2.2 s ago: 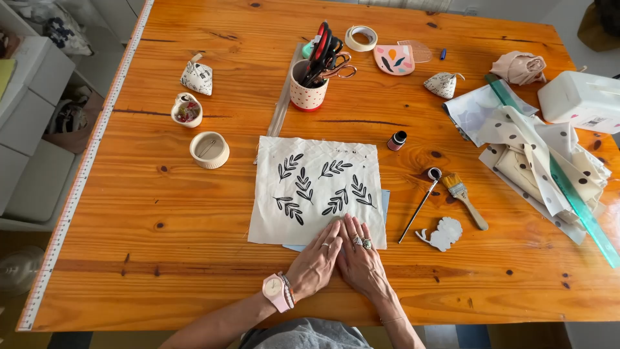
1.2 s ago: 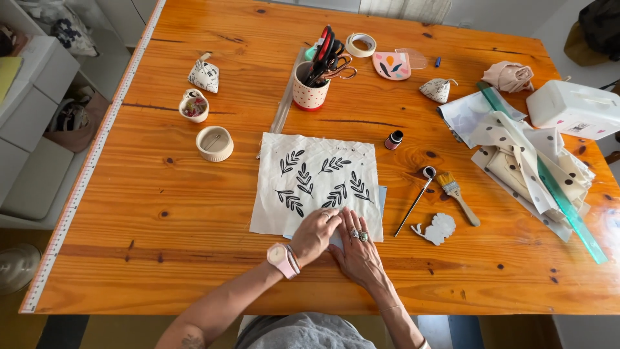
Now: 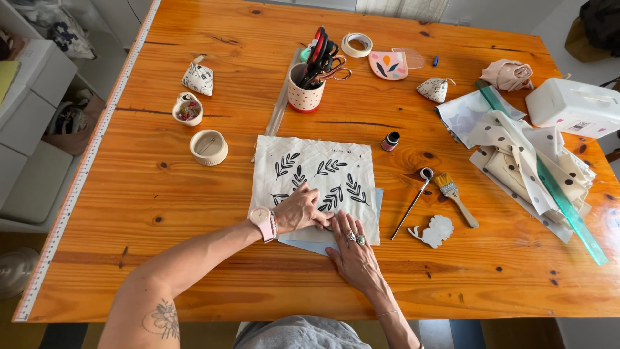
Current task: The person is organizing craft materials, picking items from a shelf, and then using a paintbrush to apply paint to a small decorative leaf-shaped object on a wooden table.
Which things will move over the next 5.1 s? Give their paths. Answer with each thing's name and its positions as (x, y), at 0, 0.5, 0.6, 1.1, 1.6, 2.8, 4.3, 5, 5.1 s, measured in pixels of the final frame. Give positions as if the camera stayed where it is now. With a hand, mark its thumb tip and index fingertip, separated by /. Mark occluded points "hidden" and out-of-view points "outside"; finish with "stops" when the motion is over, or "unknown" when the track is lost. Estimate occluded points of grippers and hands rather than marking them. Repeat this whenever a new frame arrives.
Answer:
black leaf-shaped stamp: hidden hidden hidden (332, 225) (331, 221) (412, 193) (397, 218) (367, 162) (369, 159)
left hand: (326, 221)/(330, 223) (324, 219)/(332, 220) (323, 228)/(325, 221) (309, 223)/(303, 221) (310, 250)/(306, 241) (267, 209)/(268, 201) (268, 168)/(258, 165) (273, 158)/(279, 145) (273, 158)/(278, 147)
right hand: (326, 248)/(333, 218) (325, 255)/(332, 220) (320, 256)/(332, 221) (343, 229)/(348, 203) (332, 233)/(324, 212) (423, 193)/(420, 182) (408, 213)/(400, 209) (370, 152)/(371, 162) (373, 149)/(373, 159)

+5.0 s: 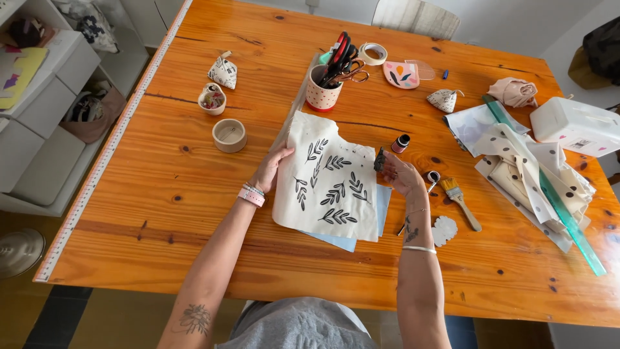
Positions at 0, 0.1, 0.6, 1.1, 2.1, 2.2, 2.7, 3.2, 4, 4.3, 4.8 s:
leaf-printed white fabric: (326, 180) (324, 179) (355, 174) (342, 203) (334, 209) (334, 212) (336, 215) (334, 216) (333, 215) (331, 214) (327, 208)
black leaf-shaped stamp: (380, 160) (381, 157) (430, 178) (449, 193) (413, 169) stops
dotted cup of scissors: (323, 91) (323, 91) (323, 91) (323, 91) (323, 91) (323, 91) (323, 91) (323, 91) (318, 90) (318, 102) (309, 121)
left hand: (293, 147)/(298, 136) (293, 147)/(298, 138) (338, 144)/(346, 141) (305, 157)/(311, 158) (291, 167)/(295, 154) (290, 167)/(293, 155) (303, 151)/(308, 163) (292, 201)/(301, 198) (303, 148)/(301, 147) (301, 148)/(296, 145) (299, 144)/(291, 137)
right hand: (383, 150)/(383, 161) (386, 148)/(385, 158) (444, 171)/(423, 169) (465, 190)/(441, 184) (413, 174)/(427, 168) (410, 175)/(428, 168) (408, 176)/(430, 167) (380, 187)/(370, 171) (321, 97)/(323, 92) (326, 106)/(328, 108) (316, 127)/(315, 127)

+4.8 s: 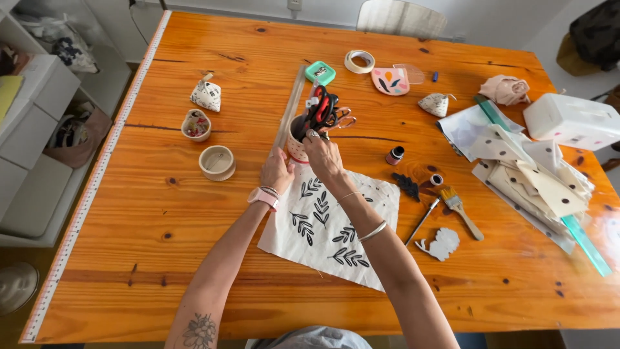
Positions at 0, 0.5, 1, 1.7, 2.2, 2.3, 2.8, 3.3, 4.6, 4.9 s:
black leaf-shaped stamp: (407, 186) (404, 186) (415, 186) (241, 242) hidden hidden hidden hidden hidden hidden
left hand: (293, 164)/(284, 158) (317, 190)/(313, 184) (283, 254)/(279, 244) (12, 308)/(8, 300) outside outside outside outside outside outside
right hand: (309, 146)/(308, 146) (413, 194)/(423, 184) (412, 196)/(426, 176) (248, 251)/(265, 232) (152, 163)/(152, 150) (103, 147)/(104, 138) outside outside outside outside

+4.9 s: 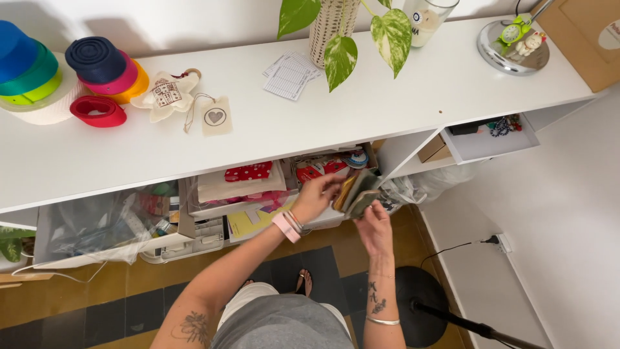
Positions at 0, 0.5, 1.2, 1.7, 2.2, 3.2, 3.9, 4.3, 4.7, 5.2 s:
bunch of cards wound with trim: (355, 193) (363, 224) (389, 220) (379, 214) (385, 214) (391, 223) (402, 223) (391, 218) (386, 194) (391, 187)
green cardboard box of ribbons: (329, 170) (329, 170) (344, 177) (337, 179) stops
left hand: (337, 192)/(345, 184) (351, 205)/(349, 195) (329, 175)/(353, 154) (332, 170)/(350, 143) (322, 170)/(327, 145) (330, 164)/(326, 162) (338, 159)/(345, 147) (342, 200)/(349, 165) (333, 179)/(342, 159) (325, 167)/(332, 156)
right hand: (367, 207)/(366, 200) (365, 236)/(364, 226) (387, 231)/(391, 216) (376, 229)/(379, 223) (384, 230)/(388, 223) (387, 239)/(392, 231) (398, 245)/(403, 238) (398, 242)/(398, 234) (397, 223)/(397, 216) (398, 215)/(399, 209)

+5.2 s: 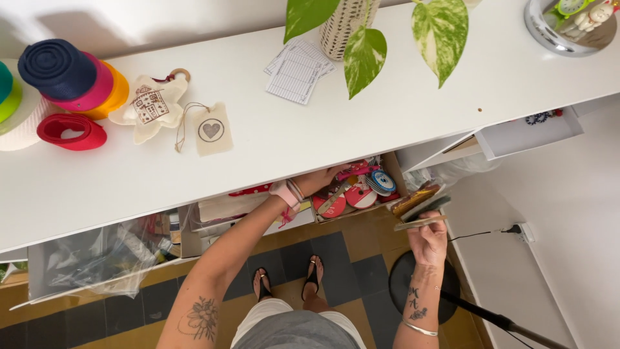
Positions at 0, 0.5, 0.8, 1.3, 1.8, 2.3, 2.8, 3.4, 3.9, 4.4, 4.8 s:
bunch of cards wound with trim: (419, 207) (386, 177) (417, 186) (351, 198) (342, 206) outside hidden hidden hidden hidden hidden
green cardboard box of ribbons: (355, 189) (355, 189) (355, 189) (355, 194) (350, 212) outside hidden hidden hidden hidden hidden
left hand: (339, 172)/(346, 159) (350, 201)/(356, 172) (311, 173)/(332, 158) (344, 153)/(341, 144) (327, 186)/(346, 174) outside outside outside outside unknown
right hand: (422, 226)/(422, 219) (387, 189)/(390, 183) (413, 192)/(414, 185) (356, 200)/(357, 186) (372, 200)/(379, 191) outside unknown

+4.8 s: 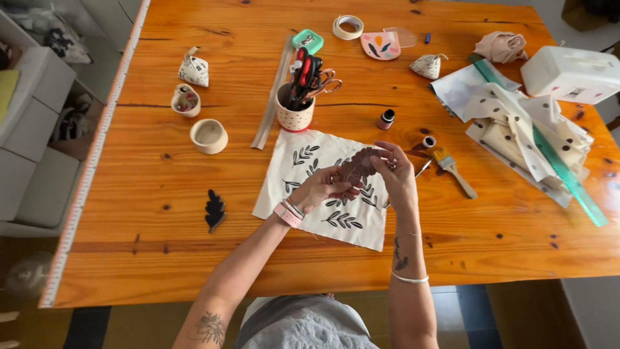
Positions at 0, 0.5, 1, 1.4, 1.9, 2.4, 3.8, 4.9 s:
flower-shaped rubber stamp: (361, 166) (340, 161) (328, 157) (315, 147) (347, 142) (347, 144) (349, 138) (349, 135)
thin black paintbrush: (422, 169) (422, 169) (422, 169) (407, 191) (453, 106) (434, 98) (441, 104) (404, 153)
left hand: (352, 187)/(355, 178) (323, 154)/(321, 147) (327, 151)/(325, 150) (315, 144)/(315, 141) (344, 133)/(347, 132) (341, 134)/(344, 133) (342, 125)/(351, 127) (337, 135)/(336, 133)
right hand: (372, 161)/(377, 144) (350, 152)/(353, 139) (379, 145)/(379, 137) (418, 186)/(408, 180) (440, 114)/(444, 109) (424, 103)/(426, 101) (434, 102)/(432, 108) (387, 142)/(382, 144)

